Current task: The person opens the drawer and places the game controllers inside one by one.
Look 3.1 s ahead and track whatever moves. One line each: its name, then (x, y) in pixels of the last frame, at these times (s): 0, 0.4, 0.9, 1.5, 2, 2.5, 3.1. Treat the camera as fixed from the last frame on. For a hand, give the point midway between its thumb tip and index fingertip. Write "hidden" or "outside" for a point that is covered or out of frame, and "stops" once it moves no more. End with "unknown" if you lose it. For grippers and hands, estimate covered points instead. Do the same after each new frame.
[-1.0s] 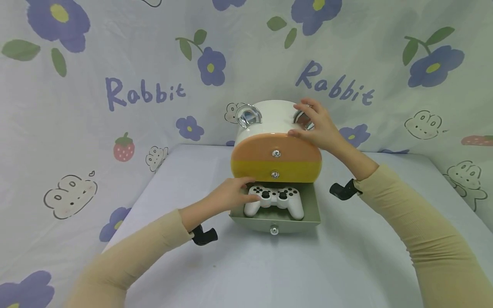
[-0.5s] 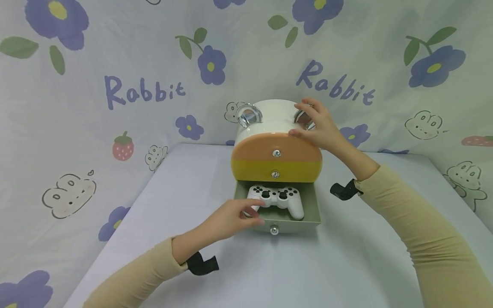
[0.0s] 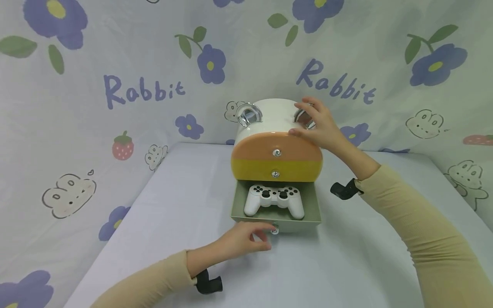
gray-green drawer with silver knob: (276, 216) (276, 216) (276, 217) (277, 209) (276, 202) (276, 193) (276, 188)
white game controller: (274, 198) (274, 198) (274, 198) (275, 192) (274, 187) (274, 183) hidden
left hand: (266, 240) (270, 238) (271, 234) (272, 224) (271, 214) (271, 203) (270, 196)

